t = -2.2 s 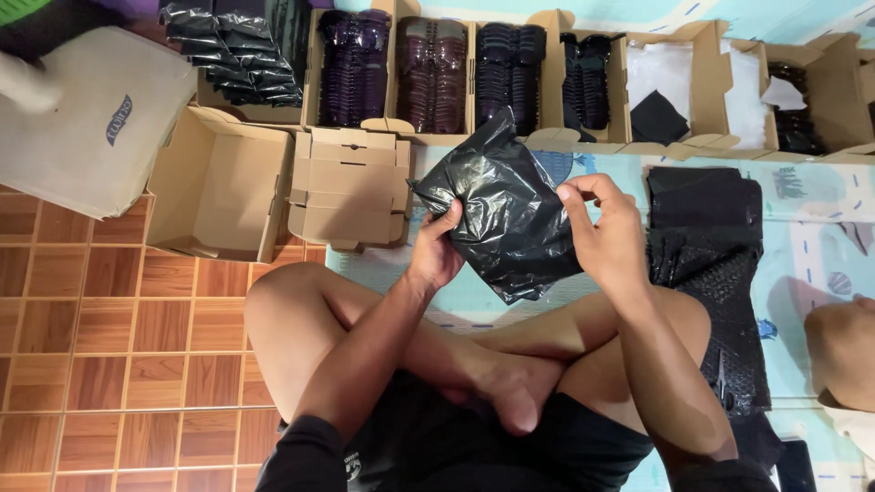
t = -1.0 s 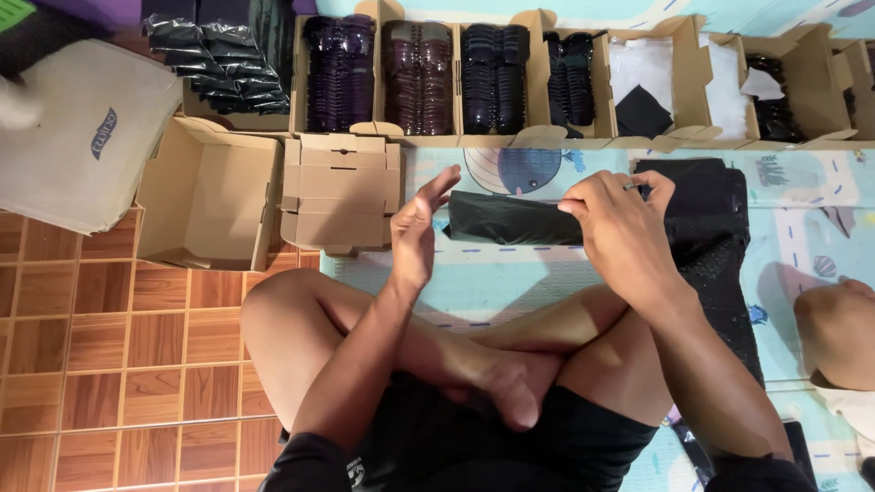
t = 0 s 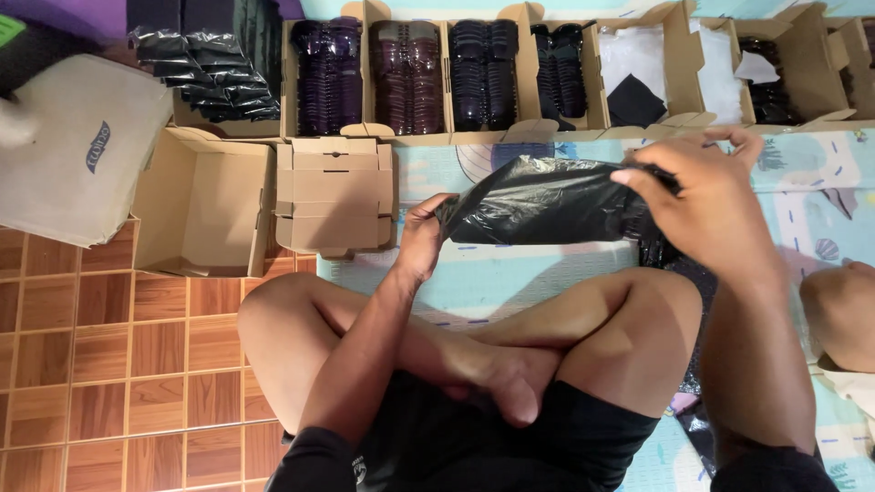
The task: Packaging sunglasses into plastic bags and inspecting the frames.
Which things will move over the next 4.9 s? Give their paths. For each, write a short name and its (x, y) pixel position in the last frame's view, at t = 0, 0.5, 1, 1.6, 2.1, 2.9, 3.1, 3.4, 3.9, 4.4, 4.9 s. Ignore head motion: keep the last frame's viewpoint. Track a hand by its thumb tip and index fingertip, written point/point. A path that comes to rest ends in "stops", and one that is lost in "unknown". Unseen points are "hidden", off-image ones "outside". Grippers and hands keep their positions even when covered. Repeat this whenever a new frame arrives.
black plastic mailer bag: (550, 202) (520, 135) (537, 142) (504, 138) (504, 198) (479, 220) stops
left hand: (457, 217)/(465, 201) (439, 188)/(444, 177) (448, 184)/(449, 177) (437, 187)/(443, 182) (425, 178)/(429, 184) (455, 235)/(456, 228) (468, 261)/(474, 229) (476, 268)/(476, 227) (470, 286)/(477, 223) (473, 289)/(476, 223) (476, 293)/(476, 217)
right hand: (617, 178)/(629, 175) (649, 189)/(655, 160) (603, 193)/(599, 207) (480, 213)/(502, 187) (517, 229)/(524, 211) (490, 241)/(496, 236) (488, 240)/(495, 236) (501, 258)/(519, 263) (520, 300)/(522, 296) (488, 233)/(489, 215) (505, 198)/(504, 183)

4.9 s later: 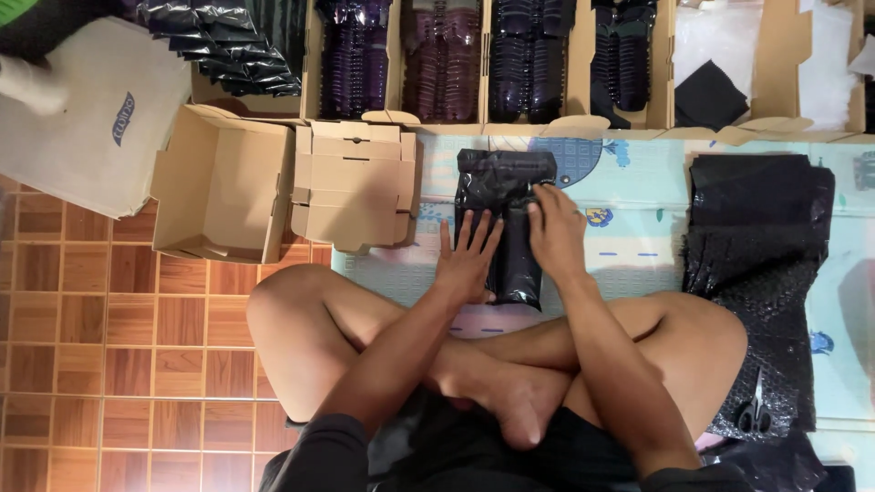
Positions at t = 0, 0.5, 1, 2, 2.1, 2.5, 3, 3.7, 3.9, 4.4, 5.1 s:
left hand: (490, 302)/(499, 221) (491, 301)/(503, 222) (490, 300)/(501, 217) (495, 309)/(507, 243) (494, 310)/(510, 245) (517, 294)/(511, 239) (489, 289)/(479, 284) (525, 311)/(490, 286) (502, 235)/(483, 243) (471, 189)/(471, 187) (471, 184)/(473, 194)
right hand: (533, 204)/(534, 186) (517, 193)/(528, 184) (530, 212)/(555, 225) (535, 236)/(539, 222) (533, 229)/(537, 209) (550, 214)/(553, 200) (546, 209)/(561, 208) (563, 204)/(565, 208) (570, 200)/(575, 203) (563, 200)/(563, 203) (565, 192)/(563, 194)

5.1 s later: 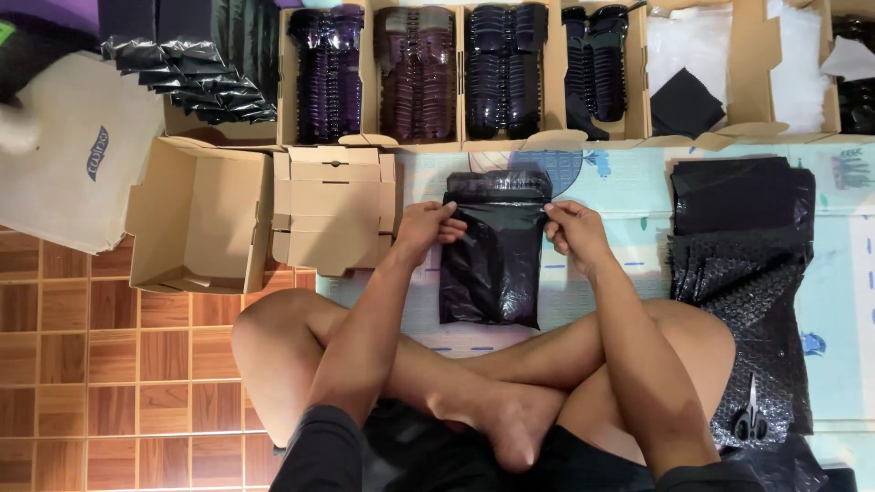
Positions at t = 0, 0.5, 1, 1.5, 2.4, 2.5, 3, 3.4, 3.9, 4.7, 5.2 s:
black plastic mailer bag: (494, 250) (492, 247) (489, 266) (489, 276) (487, 269) (488, 267) (488, 262) (486, 260) (476, 266) (499, 266) (495, 266)
left hand: (452, 204)/(455, 213) (450, 196)/(454, 200) (460, 212)/(449, 210) (457, 251)/(433, 227) (509, 296)/(539, 276) (506, 296)/(539, 278) (504, 299)/(547, 285) (515, 300)/(526, 279) (490, 296)/(444, 274) (486, 267)/(463, 233) (489, 275)/(462, 230)
right hand: (547, 207)/(545, 208) (550, 198)/(546, 208) (546, 211)/(542, 215) (546, 253)/(553, 241) (550, 236)/(551, 244) (552, 230)/(552, 243) (559, 228)/(568, 226) (537, 241)/(539, 240) (521, 283)/(527, 273) (509, 301)/(526, 324) (495, 247)/(490, 219)

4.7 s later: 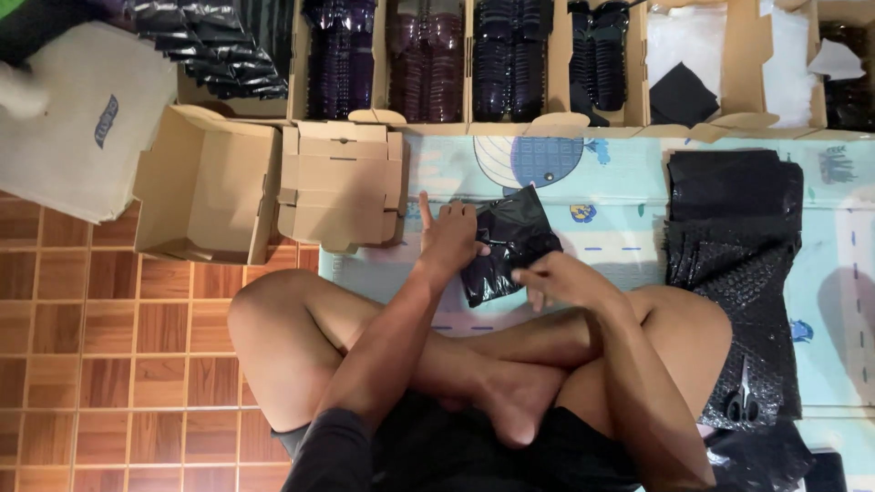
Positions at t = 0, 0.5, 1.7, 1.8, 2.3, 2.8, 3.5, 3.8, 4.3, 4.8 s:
left hand: (488, 248)/(467, 214) (492, 253)/(466, 210) (469, 260)/(447, 252) (473, 261)/(449, 254) (474, 257)/(446, 255) (480, 266)/(468, 253) (453, 263)/(448, 250) (460, 270)/(445, 255) (462, 266)/(443, 253) (471, 267)/(454, 259)
right hand: (511, 279)/(526, 303) (497, 229)/(493, 201) (486, 232)/(489, 200) (488, 233)/(488, 201) (488, 230)/(494, 197) (487, 232)/(493, 198) (487, 234)/(492, 200) (502, 226)/(499, 196) (525, 207)/(532, 207) (496, 226)/(489, 195)

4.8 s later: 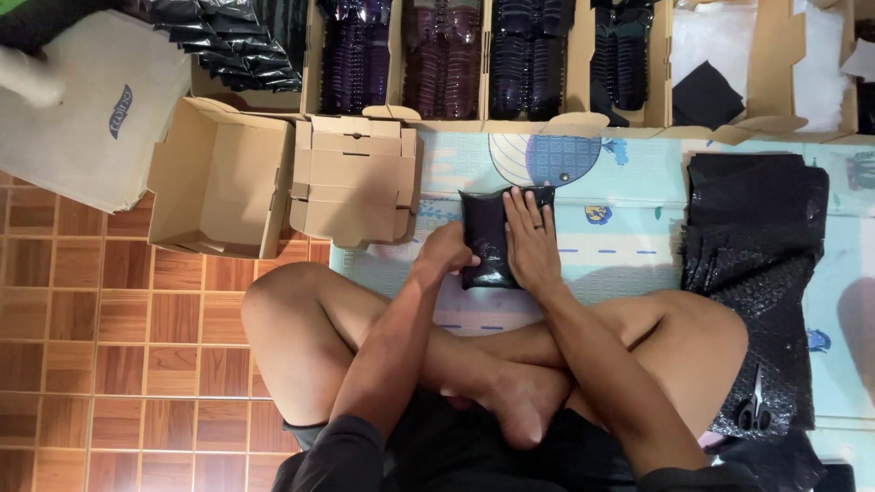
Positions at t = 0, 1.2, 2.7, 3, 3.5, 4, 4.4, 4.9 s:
left hand: (484, 265)/(467, 256) (492, 248)/(466, 245) (500, 257)/(468, 250) (502, 256)/(471, 250) (502, 255)/(471, 250) (505, 255)/(471, 251) (506, 252)/(472, 251) (493, 258)/(457, 235)

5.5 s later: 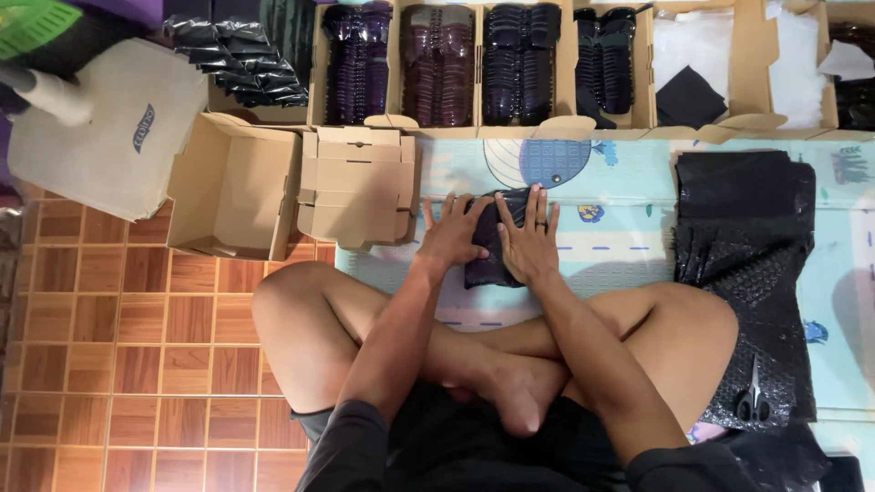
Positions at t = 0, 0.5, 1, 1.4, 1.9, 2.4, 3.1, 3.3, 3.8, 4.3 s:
black plastic mailer bag: (498, 238) (490, 236) (489, 243) (491, 240) (491, 235) (490, 221) (498, 221) (490, 225) (489, 220) (502, 204)
left hand: (489, 259)/(490, 198) (498, 267)/(463, 213) (459, 283)/(474, 238) (446, 260)/(462, 227) (461, 273)/(457, 231) (466, 217)/(460, 208) (485, 234)/(498, 217) (485, 248)/(503, 216) (494, 219)/(498, 209) (512, 222)/(493, 207)
right hand: (499, 225)/(499, 194) (507, 255)/(516, 245) (501, 264)/(504, 247) (503, 294)/(497, 248) (505, 282)/(497, 241) (508, 232)/(509, 217) (504, 218)/(510, 198) (508, 212)/(513, 193) (550, 185)/(548, 183) (562, 180)/(558, 180)

